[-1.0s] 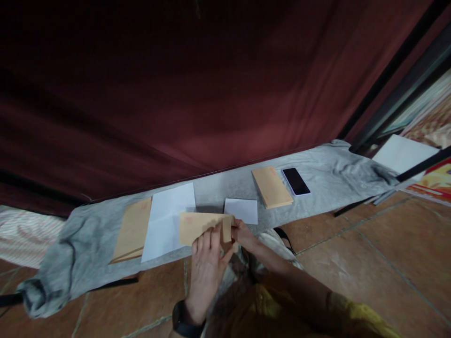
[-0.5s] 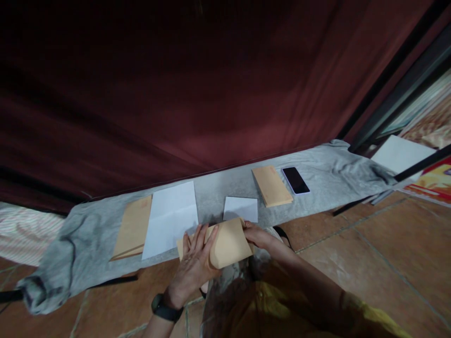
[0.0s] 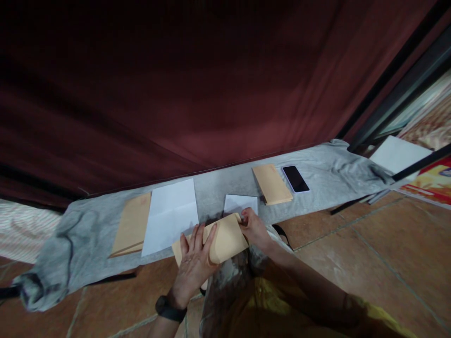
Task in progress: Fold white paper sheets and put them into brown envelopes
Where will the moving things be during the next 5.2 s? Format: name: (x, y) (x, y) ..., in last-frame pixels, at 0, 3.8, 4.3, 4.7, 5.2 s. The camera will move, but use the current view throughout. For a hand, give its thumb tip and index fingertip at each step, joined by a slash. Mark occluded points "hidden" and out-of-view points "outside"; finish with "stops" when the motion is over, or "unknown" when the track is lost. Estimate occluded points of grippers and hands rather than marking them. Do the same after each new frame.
brown envelope: (211, 242) (214, 232) (205, 230) (197, 231) (192, 229)
left hand: (214, 259)/(215, 229) (216, 245)/(222, 217) (208, 242)/(209, 214) (199, 244)/(199, 215) (196, 242)/(195, 216)
right hand: (239, 224)/(242, 218) (232, 234)/(228, 229) (259, 209)/(256, 202) (240, 225)/(235, 214) (231, 214)/(227, 208)

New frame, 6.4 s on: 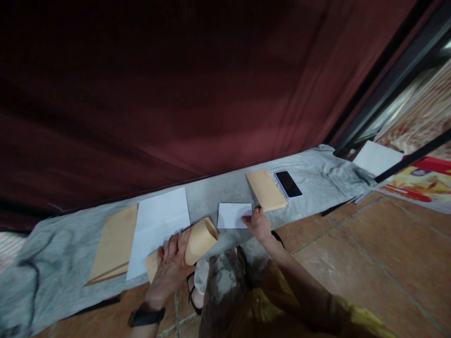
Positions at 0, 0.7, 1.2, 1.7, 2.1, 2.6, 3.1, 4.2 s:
brown envelope: (185, 247) (183, 247) (194, 235) (195, 236) (194, 236) (194, 236) (194, 237) (199, 237)
folded white paper: (235, 215) (234, 214) (243, 209) (237, 217) (236, 216) (236, 216) (234, 217) (238, 218)
left hand: (188, 263)/(188, 232) (185, 265)/(185, 233) (195, 254)/(197, 222) (196, 255)/(199, 222) (197, 254)/(199, 222) (198, 254)/(200, 222) (198, 255)/(200, 222) (229, 242)/(227, 224)
right hand: (244, 218)/(253, 213) (247, 215)/(249, 215) (258, 210)/(257, 211) (252, 215)/(252, 218) (250, 214)/(250, 216) (249, 214)/(250, 217) (245, 214)/(247, 216) (251, 217)/(246, 210)

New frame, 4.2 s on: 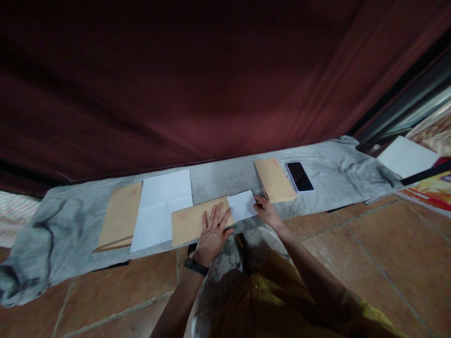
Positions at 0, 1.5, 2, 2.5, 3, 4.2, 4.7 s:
left hand: (231, 229)/(230, 211) (223, 240)/(220, 204) (219, 234)/(220, 201) (219, 233)/(219, 199) (220, 233)/(221, 199) stops
right hand: (255, 206)/(251, 199) (253, 207)/(250, 200) (253, 207)/(249, 201) (252, 208)/(246, 203) (248, 211)/(241, 205) (236, 217)/(230, 216) (237, 217)/(231, 214)

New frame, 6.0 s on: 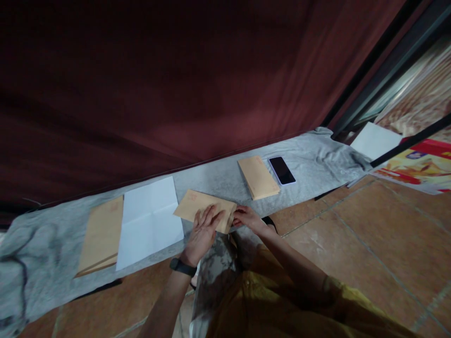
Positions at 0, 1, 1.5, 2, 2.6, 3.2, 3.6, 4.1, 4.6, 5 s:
brown envelope: (205, 209) (212, 196) stops
left hand: (209, 231)/(225, 213) (215, 230)/(218, 214) (215, 228)/(218, 219) (212, 226)/(214, 221) (210, 225)/(211, 227) (210, 225)/(211, 226) (209, 224)/(211, 226) (209, 224)/(210, 225) (213, 226)/(213, 216) (232, 234)/(228, 218)
right hand: (230, 215)/(231, 216) (224, 221)/(225, 220) (238, 224)/(232, 219) (232, 218)/(227, 217) (231, 212)/(229, 215) stops

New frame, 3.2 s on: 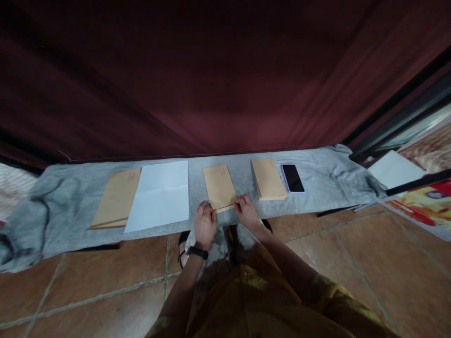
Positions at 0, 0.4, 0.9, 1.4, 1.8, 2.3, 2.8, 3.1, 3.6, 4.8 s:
left hand: (214, 212)/(215, 214) (214, 212)/(215, 214) (214, 212)/(215, 213) (218, 214)/(220, 205) (233, 226)/(233, 210) (227, 228)/(231, 212) (225, 227)/(227, 210) (225, 227)/(224, 212) (224, 228)/(223, 213) (221, 228)/(222, 212)
right hand: (236, 205)/(234, 207) (236, 205)/(235, 206) (237, 204)/(235, 204) (238, 205)/(235, 203) (238, 205)/(235, 202) (226, 221)/(222, 208) (226, 223)/(224, 208) (228, 222)/(226, 209) (233, 220)/(232, 206) (224, 224)/(222, 211)

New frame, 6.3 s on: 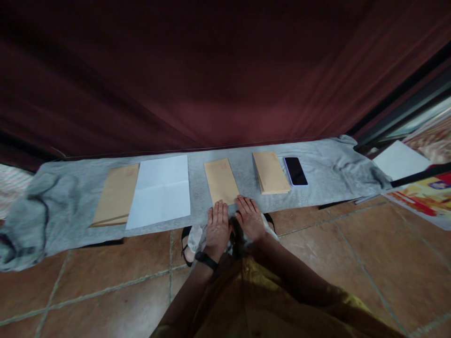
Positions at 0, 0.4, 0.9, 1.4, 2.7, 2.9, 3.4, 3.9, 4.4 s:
left hand: (228, 224)/(225, 206) (224, 223)/(226, 205) (224, 223)/(225, 205) (224, 223)/(224, 207) (222, 217)/(219, 207) (222, 217)/(219, 207) (219, 205)/(213, 202) (227, 209)/(222, 207) (223, 208)/(221, 209)
right hand: (236, 214)/(236, 200) (225, 217)/(224, 202) (229, 217)/(229, 201) (234, 216)/(234, 200) (236, 198)/(239, 195) (233, 199)/(236, 197) (233, 206)/(235, 204) (229, 208)/(227, 208) (235, 204)/(234, 208)

